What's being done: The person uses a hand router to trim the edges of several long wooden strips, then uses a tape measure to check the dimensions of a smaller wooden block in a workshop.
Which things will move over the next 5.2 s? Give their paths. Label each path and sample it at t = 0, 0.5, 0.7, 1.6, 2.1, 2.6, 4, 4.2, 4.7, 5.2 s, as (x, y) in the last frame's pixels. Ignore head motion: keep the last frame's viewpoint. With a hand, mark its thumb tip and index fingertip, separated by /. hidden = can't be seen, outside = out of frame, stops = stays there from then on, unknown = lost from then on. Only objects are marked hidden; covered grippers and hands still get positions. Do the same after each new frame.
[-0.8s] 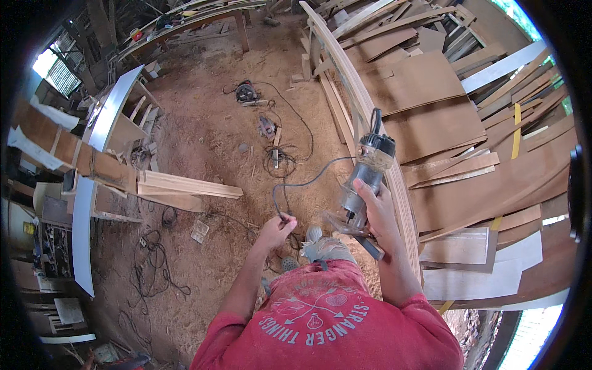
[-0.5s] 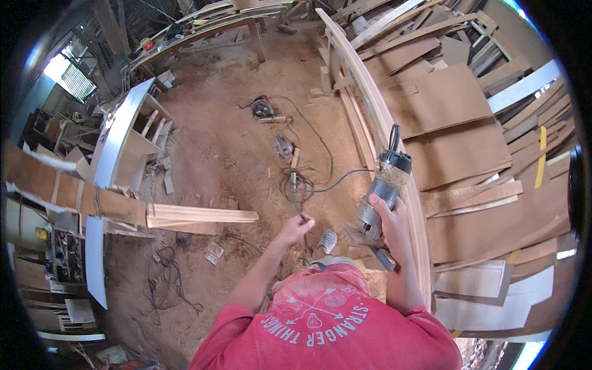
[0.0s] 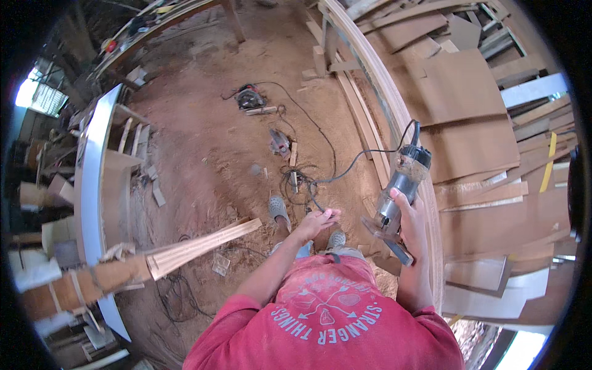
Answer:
gray hand router with black cord: (401, 191) (310, 189) (291, 190) (275, 204) (270, 194) (266, 192) (273, 191) (271, 191) (273, 191) (302, 188)
white power strip: (293, 180) (293, 180) (293, 180) (293, 180) (293, 180) (286, 180) (312, 193) (311, 194) (312, 194) (307, 157)
left hand: (331, 210)/(340, 214) (301, 190)/(309, 163) (289, 192)/(295, 168) (280, 197)/(274, 204) (274, 188)/(271, 195) (269, 187)/(268, 193) (275, 185)/(274, 192) (274, 185)/(274, 192) (277, 185)/(276, 193) (298, 195)/(300, 194)
right hand: (395, 192)/(394, 192) (311, 178)/(306, 187) (293, 178)/(290, 188) (313, 213)/(318, 213) (303, 197)/(306, 196) (290, 190)/(292, 187) (310, 202)/(313, 204) (310, 202)/(312, 203) (311, 200)/(313, 201) (310, 191)/(302, 174)

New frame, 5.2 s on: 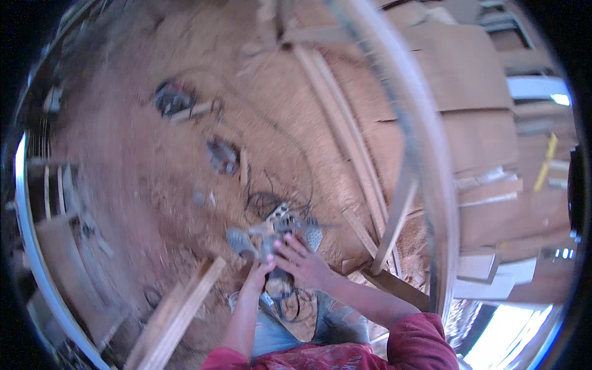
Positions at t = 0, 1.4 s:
gray hand router with black cord: (277, 257) outside
left hand: (272, 263)/(272, 252) outside
right hand: (292, 268)/(276, 251) outside

